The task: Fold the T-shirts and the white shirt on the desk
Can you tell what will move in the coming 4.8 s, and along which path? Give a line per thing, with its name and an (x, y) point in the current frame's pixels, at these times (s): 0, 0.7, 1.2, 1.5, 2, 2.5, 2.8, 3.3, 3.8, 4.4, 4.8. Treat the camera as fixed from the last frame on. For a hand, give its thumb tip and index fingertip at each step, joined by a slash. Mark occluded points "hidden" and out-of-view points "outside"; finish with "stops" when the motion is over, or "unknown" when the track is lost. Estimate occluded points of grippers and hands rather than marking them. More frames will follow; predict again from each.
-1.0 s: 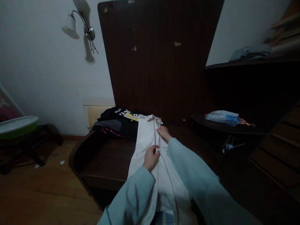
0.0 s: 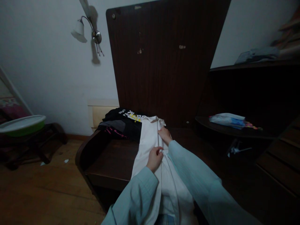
left hand: (160, 155)/(163, 150) (160, 154)/(163, 152) (160, 154)/(163, 151) (159, 154)/(163, 153) (161, 154)/(162, 152) (160, 154)/(161, 152) (159, 154)/(161, 152) (166, 178)/(176, 181) (165, 182)/(167, 185) (171, 182)/(174, 183) (161, 183)/(167, 183)
right hand: (160, 132)/(160, 131) (162, 130)/(159, 130) (160, 130)/(158, 131) (162, 132)/(161, 132) (183, 159)/(184, 160) (184, 167)/(185, 167) (186, 166)/(186, 166) (184, 166)/(184, 167) (184, 166)/(183, 167) (184, 165)/(183, 167) (188, 167)/(187, 169)

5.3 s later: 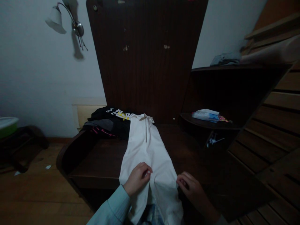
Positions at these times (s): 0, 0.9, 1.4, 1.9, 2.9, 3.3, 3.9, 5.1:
left hand: (149, 174)/(152, 174) (147, 175)/(152, 175) (157, 169)/(155, 157) (149, 162)/(151, 160) (132, 151)/(132, 144) (127, 145)/(127, 141) (128, 143)/(127, 140) (132, 147)/(134, 143)
right hand: (177, 182)/(178, 186) (177, 182)/(179, 186) (161, 157)/(162, 160) (148, 142)/(150, 144) (144, 141)/(144, 141) (144, 140)/(144, 141) (144, 140)/(145, 142) (145, 142)/(144, 141)

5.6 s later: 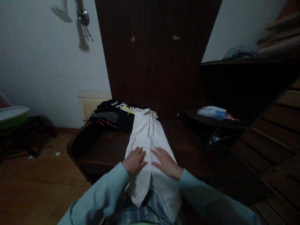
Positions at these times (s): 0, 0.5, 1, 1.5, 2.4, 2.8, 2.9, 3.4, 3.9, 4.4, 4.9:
white collared shirt: (150, 153) (149, 150) (149, 145) stops
left hand: (145, 160)/(145, 153) (146, 151)/(145, 143) (146, 135)/(145, 130) (146, 135)/(147, 135) (140, 145)/(140, 138) (124, 183)/(127, 160) (122, 181)/(126, 162) (126, 177)/(133, 169) (143, 183)/(147, 176) (150, 186)/(153, 181) (127, 184)/(126, 176)
right hand: (153, 161)/(152, 151) (150, 151)/(150, 144) (148, 135)/(149, 130) (151, 132)/(150, 128) (149, 138)/(149, 140) (147, 144)/(146, 145) (147, 145)/(146, 144) (149, 147)/(146, 146) (149, 141)/(149, 144) stops

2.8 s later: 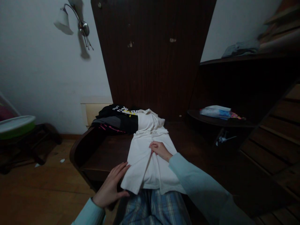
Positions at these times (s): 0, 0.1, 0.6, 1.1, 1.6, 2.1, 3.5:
left hand: (128, 190)/(130, 166) (126, 188)/(130, 168) (130, 183)/(136, 174) (148, 190)/(152, 181) (156, 193)/(158, 188) (131, 191)/(130, 183) (155, 189)/(158, 183)
right hand: (150, 147)/(150, 148) (151, 148)/(149, 148) (153, 150)/(149, 150) (152, 145)/(152, 148) (153, 146)/(153, 145) (154, 146)/(153, 146) (155, 143)/(154, 143)

